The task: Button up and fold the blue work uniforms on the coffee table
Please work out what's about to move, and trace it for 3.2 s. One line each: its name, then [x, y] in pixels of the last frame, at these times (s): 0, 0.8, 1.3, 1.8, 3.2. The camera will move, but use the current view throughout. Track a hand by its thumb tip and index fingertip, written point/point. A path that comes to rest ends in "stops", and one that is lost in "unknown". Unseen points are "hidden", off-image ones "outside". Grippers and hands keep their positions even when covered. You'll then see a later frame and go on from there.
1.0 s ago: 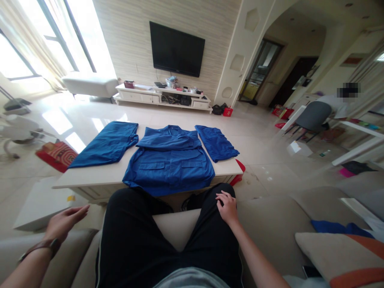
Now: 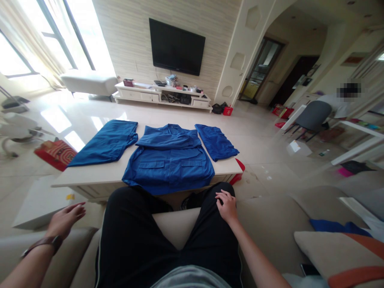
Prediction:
left hand: [85, 205]/[84, 206] [101, 196]/[101, 198] [131, 183]/[131, 181] [128, 186]/[133, 185] [116, 125]/[114, 129]
right hand: [219, 200]/[215, 200] [218, 199]/[215, 199] [213, 188]/[212, 187] [205, 184]/[202, 183] [219, 138]/[223, 142]

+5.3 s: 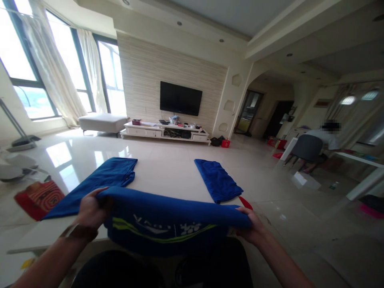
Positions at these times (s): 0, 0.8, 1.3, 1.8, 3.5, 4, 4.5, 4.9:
blue work jacket with flap pockets: [174, 220] [220, 170] [220, 179] stops
blue work shirt with yellow chest stripes: [99, 181] [99, 181] [99, 181] hidden [223, 279] [151, 194] [159, 85] [141, 172]
right hand: [233, 207]/[232, 207] [222, 176]/[220, 177] [217, 190]/[220, 185] [213, 197]/[214, 192] [277, 218]/[263, 204] [208, 130]/[215, 140] unknown

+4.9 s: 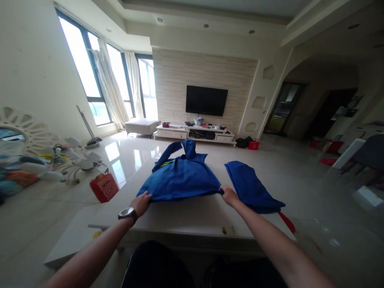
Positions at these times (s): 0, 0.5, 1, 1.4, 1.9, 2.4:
blue work shirt with yellow chest stripes: [180, 176] [179, 191] [177, 188] [179, 188] [178, 189] [190, 199]
left hand: [147, 201]/[150, 200] [140, 214]/[138, 208] [139, 217]/[140, 211] [140, 216]/[140, 211] [140, 216]/[140, 212] [155, 207]/[156, 210]
right hand: [223, 193]/[219, 192] [216, 219]/[213, 210] [217, 217]/[214, 210] [217, 217]/[214, 209] [213, 214]/[212, 212] [220, 236]/[218, 235]

